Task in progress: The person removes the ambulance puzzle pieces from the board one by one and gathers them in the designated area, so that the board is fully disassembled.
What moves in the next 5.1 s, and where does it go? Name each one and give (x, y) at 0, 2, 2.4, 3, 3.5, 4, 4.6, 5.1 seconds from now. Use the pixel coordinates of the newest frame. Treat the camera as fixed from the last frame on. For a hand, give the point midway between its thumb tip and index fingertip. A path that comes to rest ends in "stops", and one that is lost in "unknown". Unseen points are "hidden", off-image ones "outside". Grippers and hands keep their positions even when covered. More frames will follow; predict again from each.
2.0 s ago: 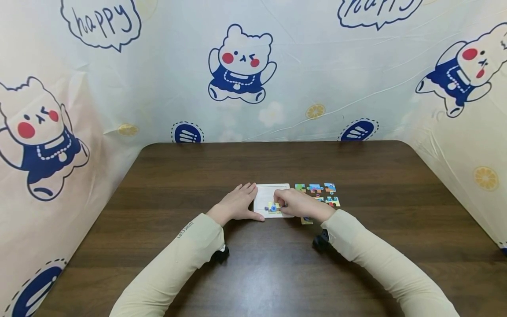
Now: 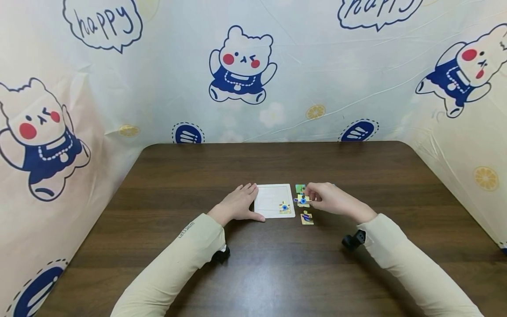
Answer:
yellow puzzle piece with blue wheel: (303, 201) (324, 218) stops
right hand: (302, 200) (322, 217) (322, 216) (320, 211) (301, 205) (283, 205) (279, 209) (278, 209)

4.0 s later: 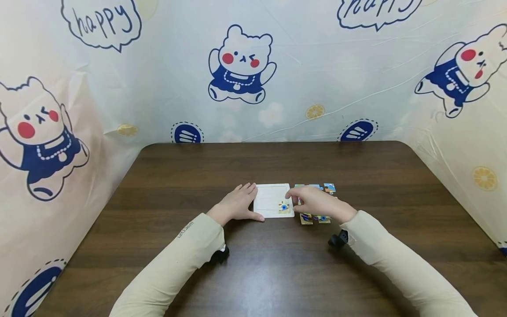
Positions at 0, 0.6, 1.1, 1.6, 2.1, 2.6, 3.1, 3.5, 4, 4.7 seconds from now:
yellow corner puzzle piece with blue wheel: (284, 208) (284, 207) (284, 207) (284, 207) (284, 207) (284, 207) (284, 206) (287, 204) (296, 200) (316, 198)
right hand: (283, 204) (279, 209) (277, 209) (278, 208) (278, 209) (278, 208) (278, 208) (281, 204) (290, 201) (310, 199)

